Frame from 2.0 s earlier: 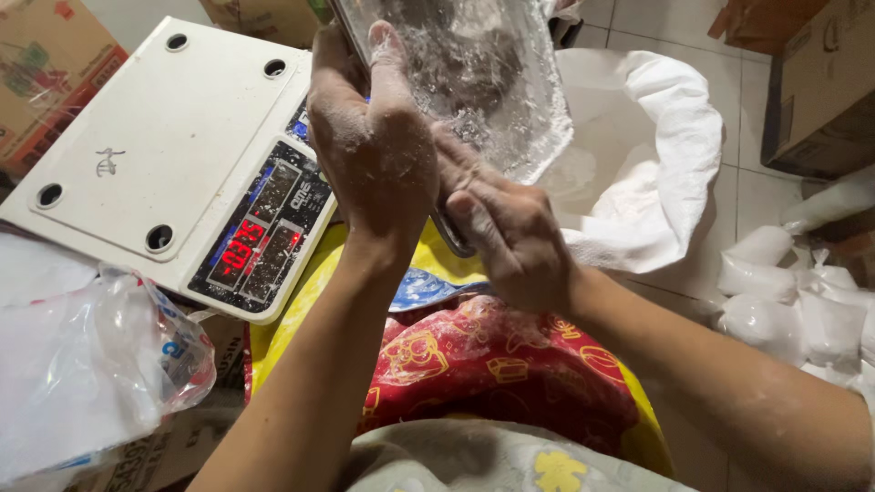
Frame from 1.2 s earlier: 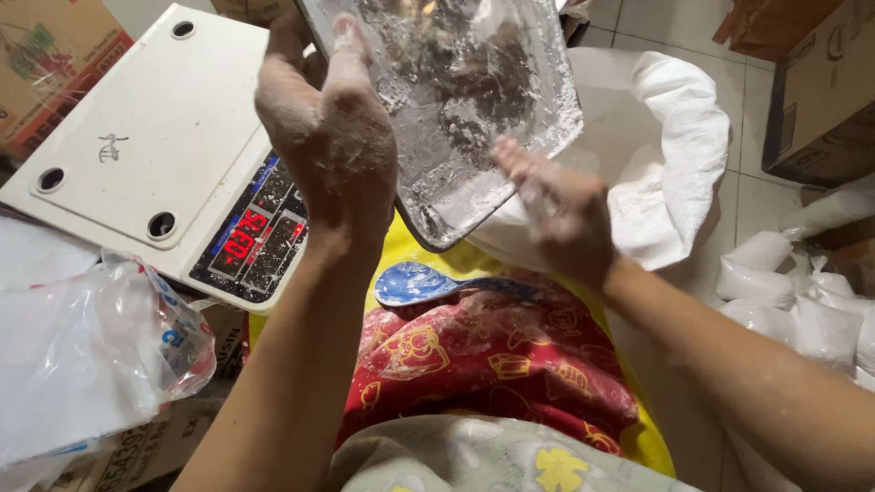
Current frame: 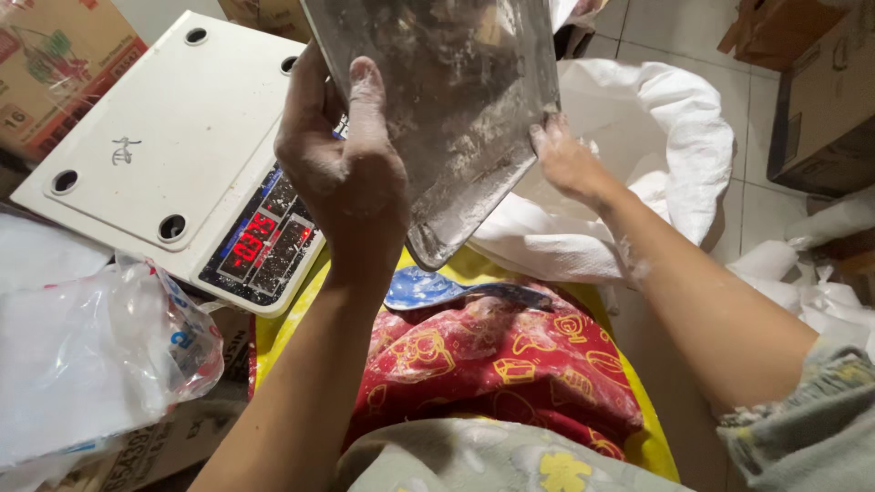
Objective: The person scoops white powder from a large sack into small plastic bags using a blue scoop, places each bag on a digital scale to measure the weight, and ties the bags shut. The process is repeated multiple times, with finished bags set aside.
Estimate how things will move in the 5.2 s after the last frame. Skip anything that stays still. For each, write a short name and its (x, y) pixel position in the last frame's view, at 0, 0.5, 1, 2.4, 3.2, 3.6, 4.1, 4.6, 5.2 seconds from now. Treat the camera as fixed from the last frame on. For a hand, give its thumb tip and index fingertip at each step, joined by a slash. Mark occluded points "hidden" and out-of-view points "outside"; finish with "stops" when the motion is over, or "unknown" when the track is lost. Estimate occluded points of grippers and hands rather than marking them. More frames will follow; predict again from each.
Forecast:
metal weighing tray: (437, 82) (426, 91) (433, 76) (461, 84) (449, 91) (445, 111) (443, 107) (361, 93) (218, 103)
left hand: (362, 66)/(361, 35) (344, 86)/(346, 53) (353, 68)/(342, 34) (372, 52)/(348, 14) (349, 46)/(341, 27) (361, 60)/(358, 31) (341, 63)/(338, 28) (235, 72)/(245, 46) (113, 162)/(127, 150)
right hand: (539, 128)/(549, 110) (525, 140)/(541, 124) (444, 207)/(475, 147) (565, 81)/(554, 88) (493, 155)/(481, 153) (556, 114)/(562, 117) (574, 91)/(573, 94) (600, 113)/(594, 156) (408, 91)/(408, 98)

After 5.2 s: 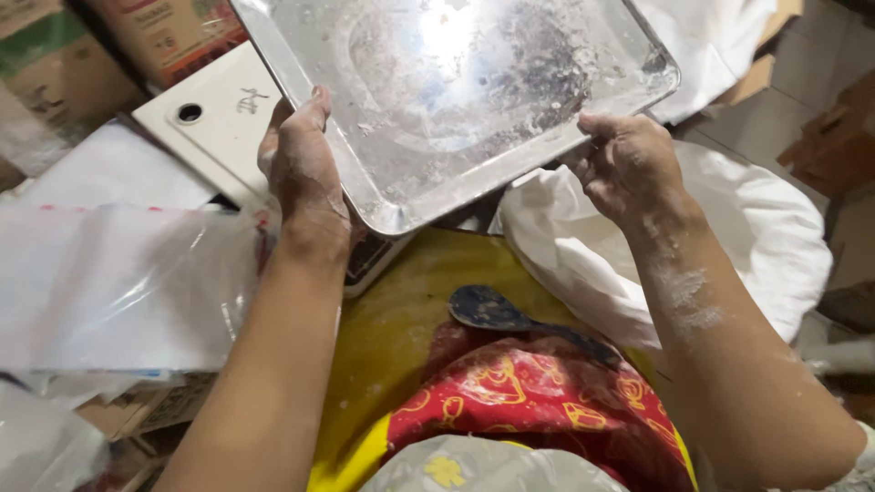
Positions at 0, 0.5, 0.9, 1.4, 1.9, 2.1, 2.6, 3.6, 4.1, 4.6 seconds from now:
metal weighing tray: (451, 68) (327, 67) (305, 75) (295, 71) (291, 72) (294, 76) (296, 77) (295, 90) stops
pack of plastic bags: (123, 287) (123, 287) (123, 287) (123, 287) (123, 287) (123, 287) (123, 287) (123, 287) (123, 287) (80, 275)
left hand: (316, 91)/(324, 84) (247, 169)/(240, 142) (236, 168)/(196, 158) (227, 173)/(207, 161) (222, 172)/(192, 166) (225, 172)/(204, 165) (234, 169)/(201, 164) (256, 177)/(207, 152) (254, 269)/(212, 231) (182, 270)/(178, 266)
right hand: (588, 109)/(583, 116) (441, 77)/(439, 87) (419, 88)/(418, 96) (421, 71)/(419, 82) (424, 64)/(422, 71) (415, 68)/(414, 81) (456, 48)/(450, 49) (447, 127)/(457, 114) (359, 191)/(357, 183) (237, 300)/(225, 283)

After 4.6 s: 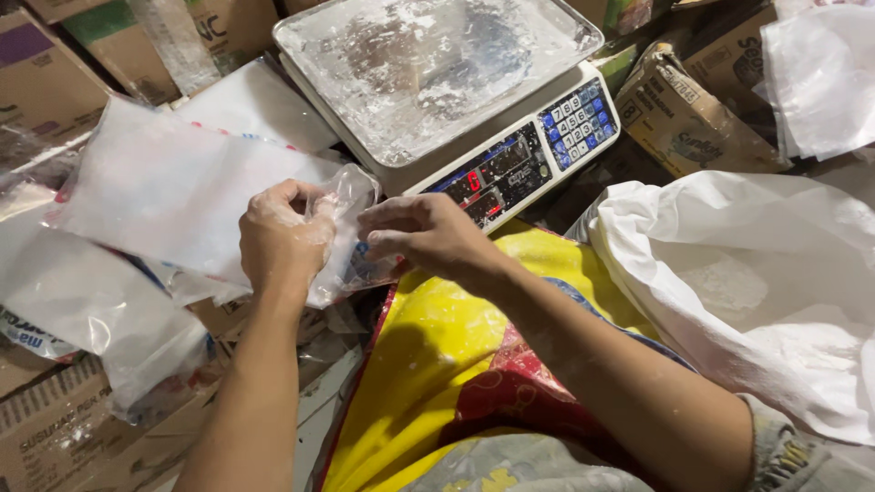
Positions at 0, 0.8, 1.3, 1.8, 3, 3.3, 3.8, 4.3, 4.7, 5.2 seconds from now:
clear plastic bag: hidden hidden hidden (375, 225) (511, 159) (550, 137) (580, 141) (560, 140) (559, 145) (629, 155)
clear plastic bag: hidden hidden hidden hidden hidden hidden (392, 133) (254, 35) (271, 31) (271, 31)
left hand: (325, 205)/(320, 201) (347, 207)/(340, 206) (355, 223)/(341, 197) (355, 234)/(335, 191) (327, 150)/(296, 119) (251, 30)/(267, 48) (601, 152)/(597, 144) (162, 165)/(152, 177) (195, 122)/(70, 153) (727, 211)/(692, 170)
right hand: (375, 239)/(361, 223) (348, 225)/(356, 240) (351, 229)/(358, 251) (381, 222)/(382, 228) (687, 141)/(703, 134) (722, 125)/(701, 118) (675, 124)/(657, 116) (684, 129)/(670, 132) (679, 126)/(653, 136) (690, 160)/(664, 160)

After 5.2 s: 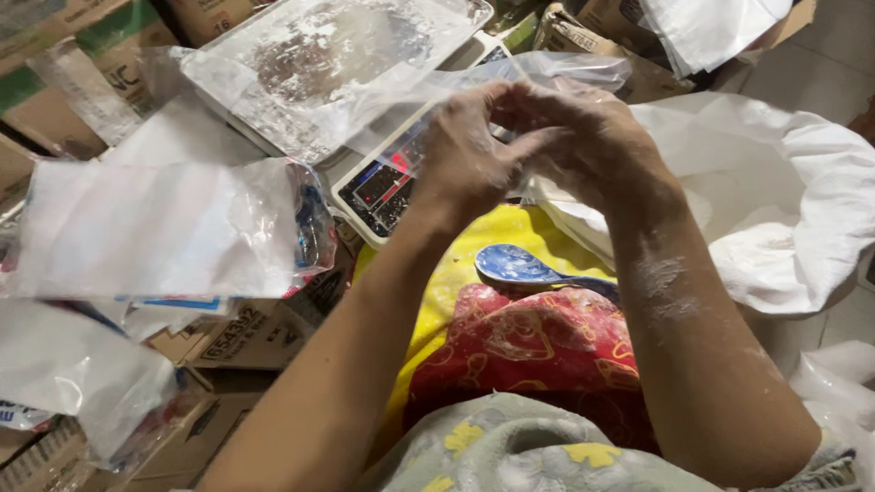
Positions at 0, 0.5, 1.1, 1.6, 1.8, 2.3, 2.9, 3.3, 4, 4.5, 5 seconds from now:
clear plastic bag: (492, 102) (537, 114) (564, 133) (502, 98) (520, 104) (493, 154) (526, 123) (528, 112) (528, 118) (514, 113) (512, 115)
large white sack: (718, 202) (718, 202) (718, 202) (718, 202) (718, 202) (705, 212) (723, 196) (727, 190) (698, 183) (690, 179) (681, 170)
left hand: (573, 126)/(544, 101) (475, 112)/(494, 109) (548, 115)/(514, 80) (552, 100)/(551, 90) (588, 134)/(583, 132) (587, 182)/(531, 167) (625, 86)/(608, 90) (631, 69)/(612, 75) (631, 86)/(600, 108) (618, 91)/(590, 111) (624, 90)/(593, 108)
right hand: (542, 94)/(527, 101) (593, 96)/(595, 97) (646, 100)/(643, 91) (663, 138)/(654, 124) (645, 179)/(640, 169) (660, 188)/(692, 171) (657, 190)/(700, 169) (692, 183)/(770, 157) (661, 199)/(730, 159) (625, 192)/(667, 186) (602, 173)/(602, 185)

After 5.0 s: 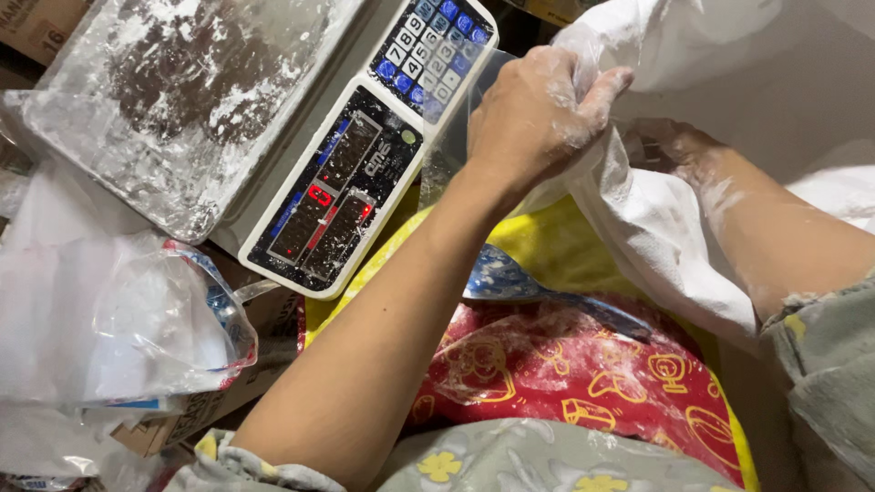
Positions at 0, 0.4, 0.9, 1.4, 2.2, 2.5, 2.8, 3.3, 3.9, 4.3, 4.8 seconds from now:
clear plastic bag: (461, 130) (556, 89) (607, 117) (692, 132) (765, 168) (794, 176) (809, 162) (719, 158) (706, 153) (688, 159) (686, 168)
white powder-coated scoop: hidden (680, 138) (746, 123) outside outside outside outside outside (777, 116) (763, 158) (751, 193)
large white sack: (731, 150) (838, 214) stops
left hand: (628, 74)/(584, 97) (559, 91)/(536, 91) (601, 68)/(596, 67) (797, 57)/(774, 55) outside outside outside (750, 49)/outside (697, 72)/outside (658, 101)/outside (650, 109)/outside
right hand: (622, 134)/(623, 145) (697, 122)/(689, 125) (848, 115)/(830, 119) outside outside outside outside outside (783, 133)/(828, 53) (828, 172)/(840, 152) (766, 184)/(790, 178)

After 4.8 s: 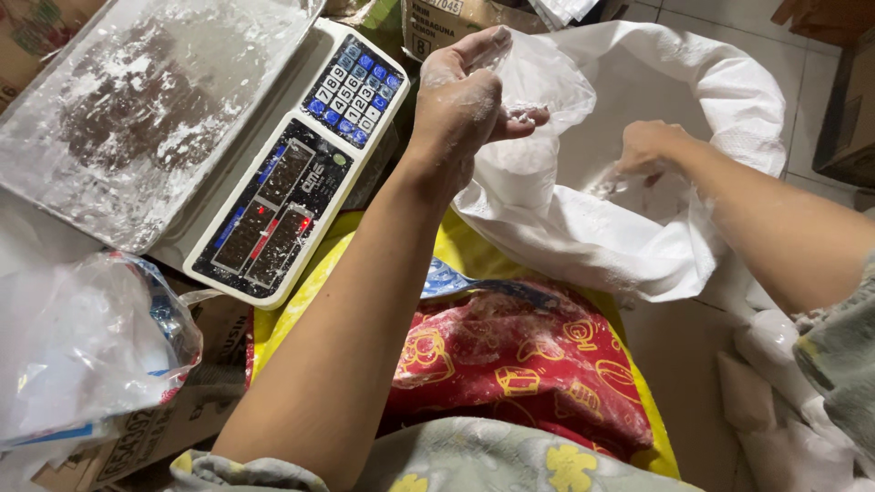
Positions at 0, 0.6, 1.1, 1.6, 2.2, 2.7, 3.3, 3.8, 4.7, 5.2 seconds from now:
clear plastic bag: (526, 144) (522, 151) (528, 141) (548, 141) (545, 149) (538, 146) (535, 139) (559, 140) outside (114, 31)
white powder-coated scoop: (612, 184) (632, 160) (681, 38) (628, 39) (613, 31) (691, 27) hidden hidden hidden hidden
left hand: (487, 100)/(500, 29) (486, 103)/(494, 36) (514, 63)/(521, 19) (554, 58)/(562, 1) (544, 76)/(572, 12) (515, 83)/(521, 26) (524, 82)/(539, 34) (495, 87)/(502, 90) outside outside
right hand: (619, 175)/(636, 170) (686, 118)/(686, 129) outside/(767, 2) outside (580, 5)/outside outside (593, 80)/(585, 93) (612, 29)/outside outside outside

